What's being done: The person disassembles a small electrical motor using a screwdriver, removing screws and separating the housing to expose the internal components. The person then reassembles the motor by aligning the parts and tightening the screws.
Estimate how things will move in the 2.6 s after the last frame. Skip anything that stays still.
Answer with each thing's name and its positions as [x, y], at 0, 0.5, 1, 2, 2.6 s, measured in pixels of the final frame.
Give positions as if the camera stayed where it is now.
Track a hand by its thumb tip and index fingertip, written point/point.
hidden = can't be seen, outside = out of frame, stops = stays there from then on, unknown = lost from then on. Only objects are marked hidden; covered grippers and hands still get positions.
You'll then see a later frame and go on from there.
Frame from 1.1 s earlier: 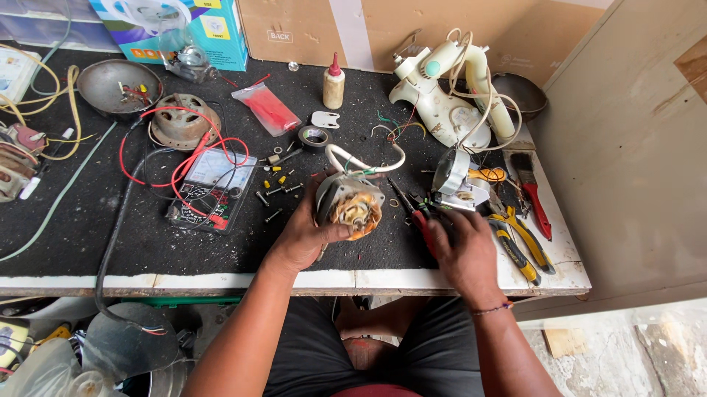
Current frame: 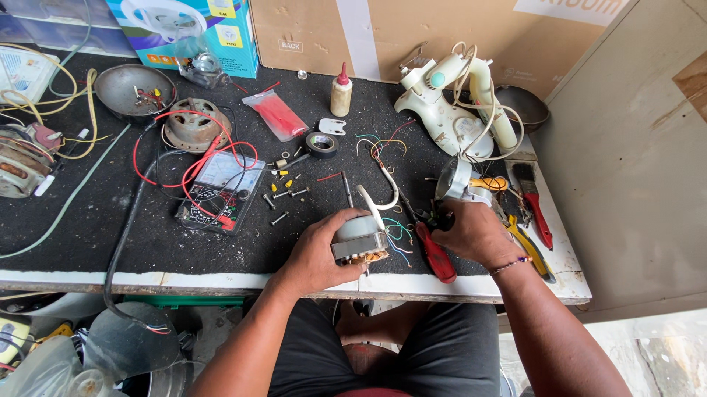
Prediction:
green and black handled wire cutters: hidden [479, 229] [426, 247] [449, 223] [444, 240]
right hand: [431, 233]/[439, 217] [492, 237]/[466, 216] [401, 257]/[412, 249] [423, 233]/[425, 224] [420, 248]/[421, 236]

